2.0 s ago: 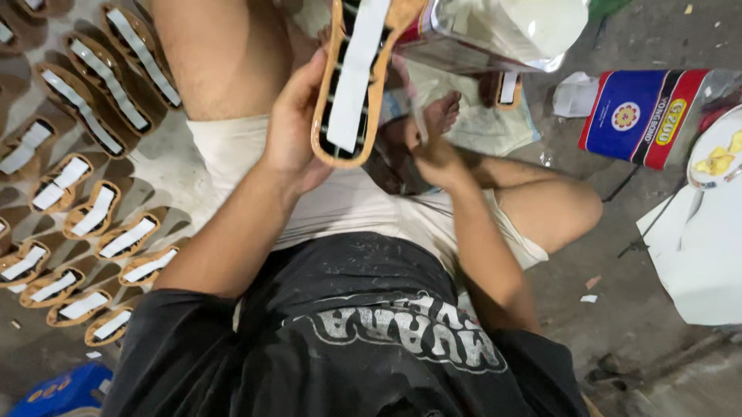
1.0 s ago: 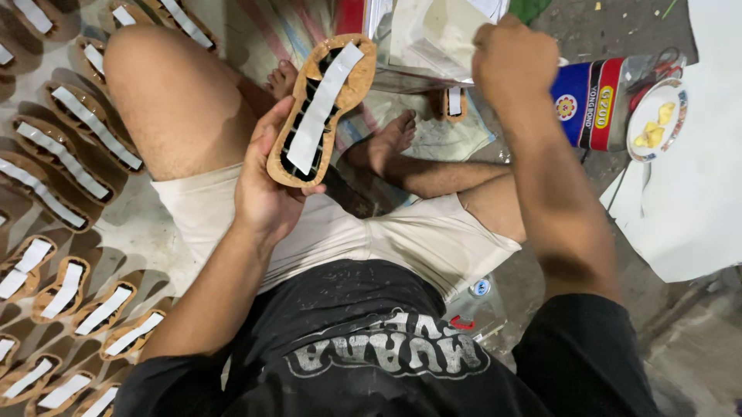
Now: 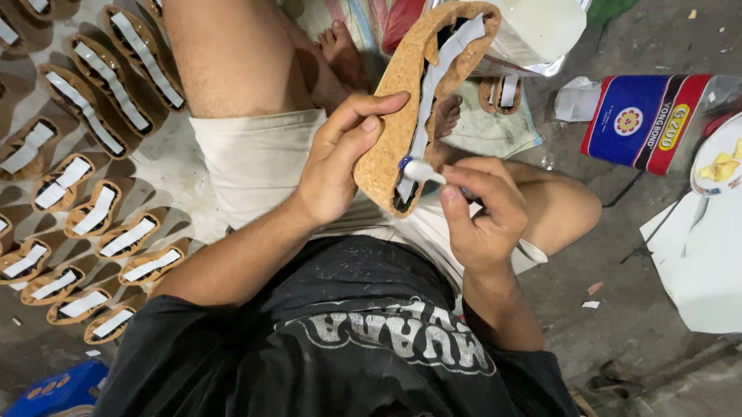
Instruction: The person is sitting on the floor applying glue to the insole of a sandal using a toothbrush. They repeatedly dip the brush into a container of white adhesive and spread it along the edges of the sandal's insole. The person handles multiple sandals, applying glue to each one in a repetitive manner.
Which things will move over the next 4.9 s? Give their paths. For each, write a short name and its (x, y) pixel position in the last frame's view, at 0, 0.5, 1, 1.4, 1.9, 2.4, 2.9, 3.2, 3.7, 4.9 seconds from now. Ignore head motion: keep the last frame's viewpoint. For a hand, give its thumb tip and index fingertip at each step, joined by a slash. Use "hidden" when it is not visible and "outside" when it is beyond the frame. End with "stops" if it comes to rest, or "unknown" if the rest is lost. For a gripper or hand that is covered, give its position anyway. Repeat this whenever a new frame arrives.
cork wedge sandal sole with white strip: (422, 102) (430, 114) (429, 136) (400, 111) (402, 135) (413, 187) (413, 194) (416, 195) (420, 198) (400, 146)
white and blue toothbrush: (441, 178) (443, 185) (471, 210) (572, 180) (517, 141) (493, 131) (493, 154) (494, 141) (500, 135) (548, 120)
left hand: (372, 126)/(401, 104) (384, 126)/(415, 110) (390, 143)/(425, 109) (390, 177)/(410, 79) (361, 81)/(376, 21) (395, 153)/(402, 74) (399, 149)/(410, 81) (402, 148)/(412, 82) (405, 140)/(418, 83) (386, 114)/(396, 80)
right hand: (445, 183)/(449, 172) (452, 187)/(456, 174) (485, 202)/(484, 184) (569, 197)/(573, 181) (523, 155)/(538, 139) (498, 147)/(514, 133) (509, 152)/(520, 141) (503, 146)/(517, 138) (516, 144)/(525, 131) (557, 131)/(558, 115)

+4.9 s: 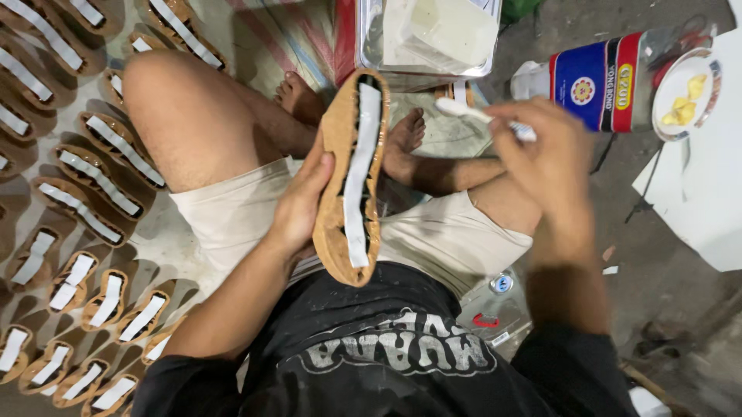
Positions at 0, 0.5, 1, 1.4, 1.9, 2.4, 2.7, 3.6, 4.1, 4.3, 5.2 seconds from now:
cork wedge sandal sole with white strip: (354, 176) (380, 208) (381, 195) (381, 190) (380, 193) (344, 146) (344, 140) (368, 132) (374, 135) (374, 138) (367, 147)
white and blue toothbrush: (485, 117) (434, 134) (428, 162) (414, 187) (413, 183) (496, 79) (482, 12) (399, 170) (391, 211) (403, 215) (404, 195)
left hand: (329, 153)/(336, 118) (354, 183)/(356, 135) (350, 179)/(343, 123) (347, 175)/(336, 118) (345, 179)/(341, 128) (310, 155)/(351, 151) (302, 153)/(352, 149) (325, 170)/(336, 113) (326, 172)/(339, 120) (326, 171)/(339, 119) (314, 169)/(333, 113)
right hand: (496, 125)/(492, 110) (448, 145)/(452, 133) (437, 166)/(441, 156) (421, 188)/(424, 180) (427, 180)/(428, 175) (480, 86)/(478, 76) (476, 32)/(472, 27) (410, 183)/(412, 171) (409, 204)/(408, 195) (414, 206)/(413, 198) (413, 199)/(415, 194)

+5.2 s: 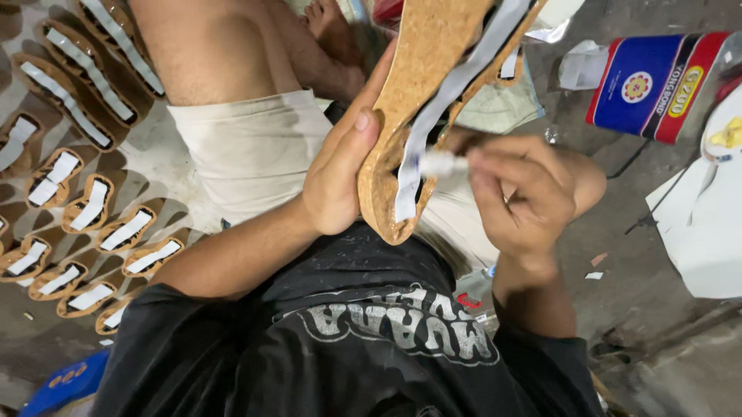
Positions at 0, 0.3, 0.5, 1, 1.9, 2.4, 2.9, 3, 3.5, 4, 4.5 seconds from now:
cork wedge sandal sole with white strip: (435, 98) (482, 83) (494, 50) outside (369, 73) (363, 75) (387, 67) (371, 59) hidden hidden (403, 66)
white and blue toothbrush: (452, 164) (439, 150) (531, 96) (496, 120) (440, 159) (426, 159) (441, 115) (429, 172) (616, 168) (468, 169) (433, 183)
left hand: (371, 111)/(399, 47) (366, 94)/(405, 69) (342, 69)/(406, 70) (288, 36)/(366, 41) (284, 53)/(391, 38) (282, 103)/(335, 33) (284, 81)/(365, 42) (277, 60)/(371, 43) (333, 42)/(417, 48) (317, 35)/(396, 30) (321, 47)/(383, 9)
right hand: (461, 171)/(468, 166) (457, 155)/(461, 147) (541, 92)/(549, 87) (581, 11)/outside (459, 162)/(463, 153) (441, 172)/(445, 161) (454, 141)/(460, 125) (444, 174)/(447, 161) (554, 187)/(546, 175) (477, 174)/(491, 164) (464, 177)/(467, 171)

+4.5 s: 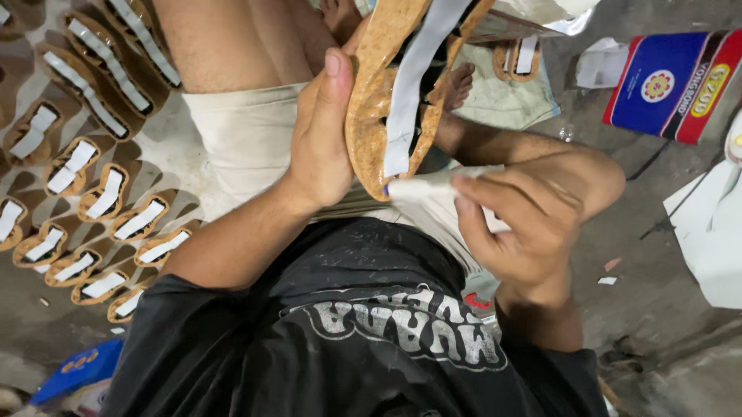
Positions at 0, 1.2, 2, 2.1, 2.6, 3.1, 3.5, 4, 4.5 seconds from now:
cork wedge sandal sole with white strip: (406, 81) (506, 58) outside outside outside outside hidden hidden hidden
white and blue toothbrush: (438, 189) (706, 24) outside outside (355, 18) (374, 139) (460, 196) (583, 218) (549, 106)
red and silver tin with glue tub on top: (533, 19) (533, 19) (533, 19) (533, 19) (533, 19) (533, 19) (533, 19) (533, 19) (507, 9)
left hand: (330, 55)/(391, 17) (229, 13)/(333, 34) outside outside outside (379, 45)/(361, 47) (425, 120)/(428, 68) outside (432, 11)/outside
right hand: (470, 184)/(473, 178) (589, 94)/(626, 27) outside outside (305, 62)/(317, 45) (358, 143)/(367, 145) (439, 214)/(445, 204) (545, 204)/(535, 215) (501, 125)/(536, 127)

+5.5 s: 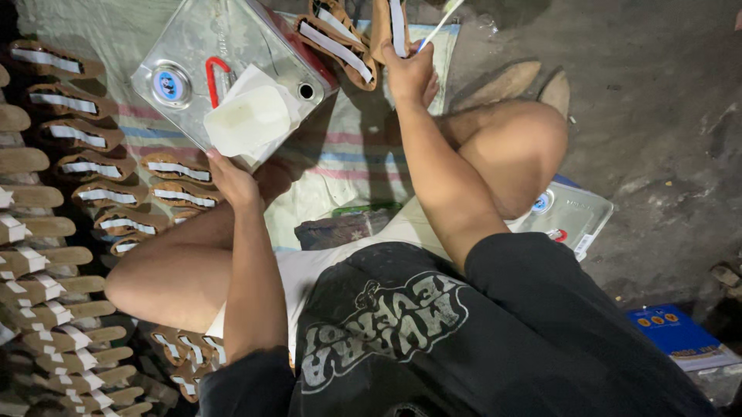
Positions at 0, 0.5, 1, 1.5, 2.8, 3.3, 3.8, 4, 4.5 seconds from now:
cork wedge sandal sole with white strip: (392, 25) (399, 21) (259, 228) (286, 255) (244, 321) (212, 346) (202, 358) (245, 332) (254, 228)
white and blue toothbrush: (438, 25) (448, 20) (352, 210) (323, 129) (291, 243) (299, 269) (309, 290) (286, 215) (323, 131)
red and silver tin with glue tub on top: (232, 83) (282, 91) (248, 147) stops
left hand: (208, 147)/(217, 137) (262, 155)/(269, 148) (215, 239)/(238, 197) (249, 249)/(292, 225) (210, 313)/(238, 244) (187, 330)/(214, 259) (177, 343)/(204, 265) (207, 320)/(241, 251) (239, 240)/(275, 218)
right hand: (384, 40)/(415, 46) (405, 9)/(428, 16) (340, 251)/(353, 228) (341, 131)/(332, 123) (306, 241)/(297, 237) (309, 258)/(300, 257) (315, 270)/(301, 271) (300, 222)/(292, 220) (333, 130)/(325, 126)

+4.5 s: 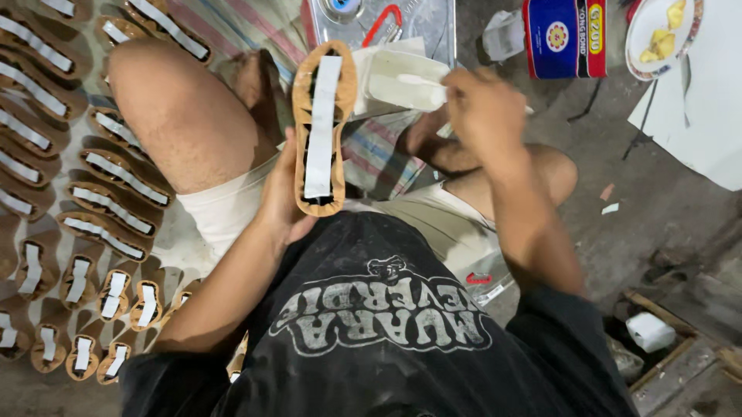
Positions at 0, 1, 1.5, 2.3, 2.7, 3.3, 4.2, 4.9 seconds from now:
cork wedge sandal sole with white strip: (321, 127) (359, 139) (354, 136) (353, 139) (344, 135) (296, 110) (336, 125) (341, 127)
white and blue toothbrush: (441, 87) (401, 161) (391, 160) (393, 174) (394, 229) (415, 95) (382, 188) (383, 204)
left hand: (287, 130)/(333, 133) (318, 146)/(329, 100) (315, 149)/(327, 101) (313, 149)/(322, 100) (303, 128)/(308, 92) (259, 128)/(284, 101) (310, 143)/(303, 87) (308, 140)/(310, 90)
right hand: (450, 91)/(446, 84) (411, 167)/(412, 156) (402, 164)/(405, 154) (406, 176)/(409, 167) (409, 216)/(412, 207) (432, 102)/(429, 89) (398, 192)/(398, 182) (395, 198)/(399, 190)

